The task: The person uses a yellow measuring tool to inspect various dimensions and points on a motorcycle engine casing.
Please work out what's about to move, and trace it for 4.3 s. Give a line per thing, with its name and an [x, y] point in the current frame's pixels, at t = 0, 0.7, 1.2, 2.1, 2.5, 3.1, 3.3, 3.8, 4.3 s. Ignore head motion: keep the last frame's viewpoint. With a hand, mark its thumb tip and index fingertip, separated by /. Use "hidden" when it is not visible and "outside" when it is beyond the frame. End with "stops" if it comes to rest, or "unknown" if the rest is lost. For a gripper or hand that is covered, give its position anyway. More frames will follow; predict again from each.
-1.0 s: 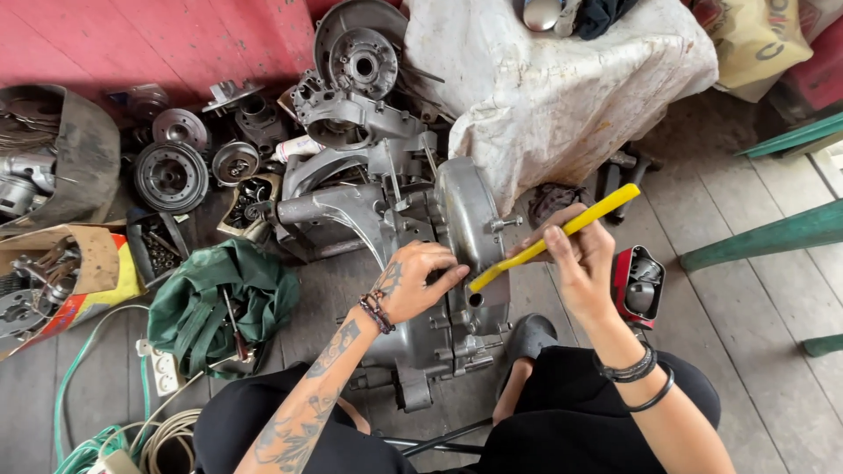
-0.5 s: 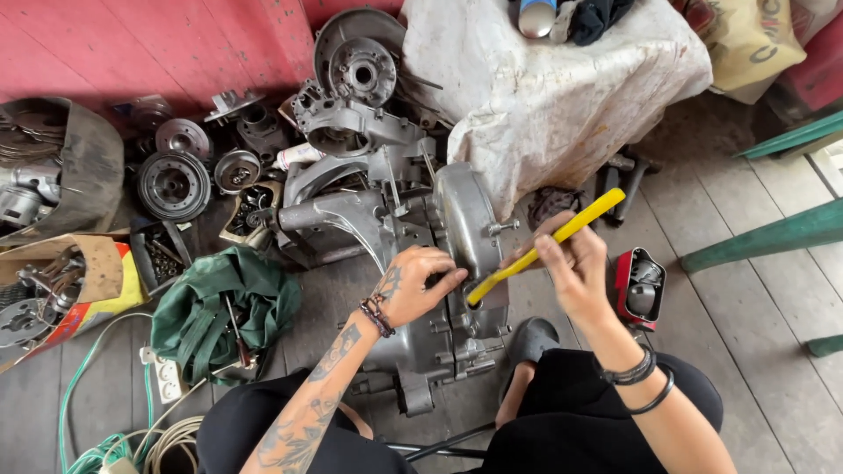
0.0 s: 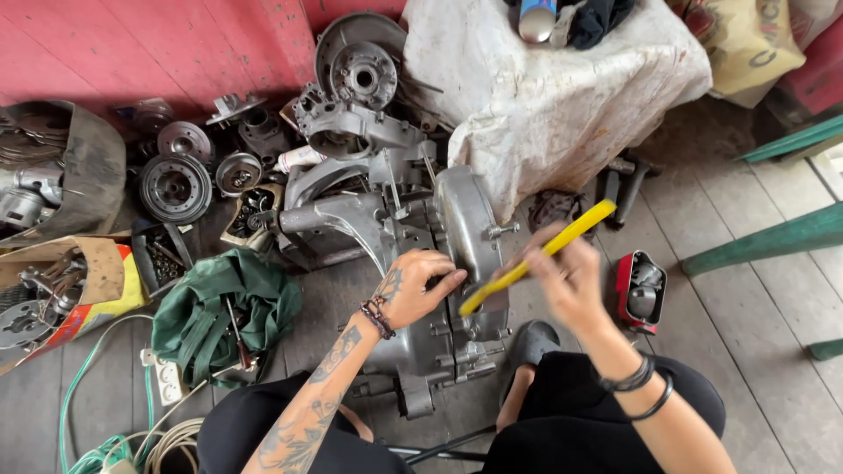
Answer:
yellow long-handled brush tool: [539, 255] [532, 272] [541, 260] [544, 250] [542, 240] [517, 269] [556, 239] [532, 277] [628, 226]
left hand: [463, 266]/[440, 293] [464, 273]/[440, 294] [469, 291]/[447, 295] [450, 257]/[436, 282] [445, 250]/[428, 283] [445, 253]/[422, 284] [445, 255]/[423, 284] [444, 252]/[435, 281] [446, 255]/[435, 273]
right hand: [525, 251]/[518, 253] [517, 276]/[516, 278] [529, 260]/[524, 262] [545, 239]/[539, 240] [540, 229]/[530, 232] [504, 272]/[499, 278] [551, 238]/[540, 248] [513, 283]/[509, 285] [621, 214]/[617, 216]

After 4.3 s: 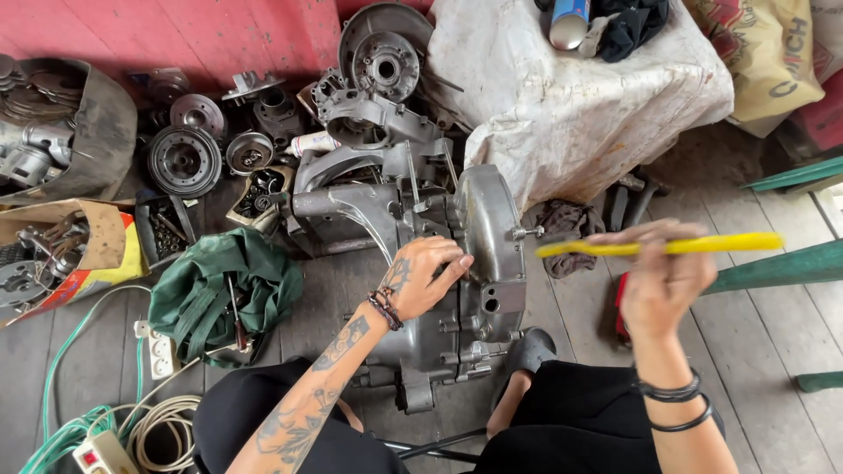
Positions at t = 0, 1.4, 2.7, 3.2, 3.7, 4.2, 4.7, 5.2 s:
yellow long-handled brush tool: [659, 246] [556, 361] [541, 347] [521, 353] [549, 355] [598, 306] [589, 280] [548, 217]
left hand: [470, 258]/[455, 275] [428, 286]/[435, 262] [441, 307]/[445, 287] [440, 306]/[445, 290] [449, 316]/[467, 278] [466, 334]/[484, 292] [461, 316]/[469, 278] [433, 296]/[439, 258]
right hand: [653, 234]/[649, 236] [559, 371]/[564, 352] [544, 355]/[539, 363] [523, 362]/[519, 362] [552, 363]/[547, 367] [555, 307]/[567, 305] [534, 285]/[560, 279] [509, 248]/[532, 235]

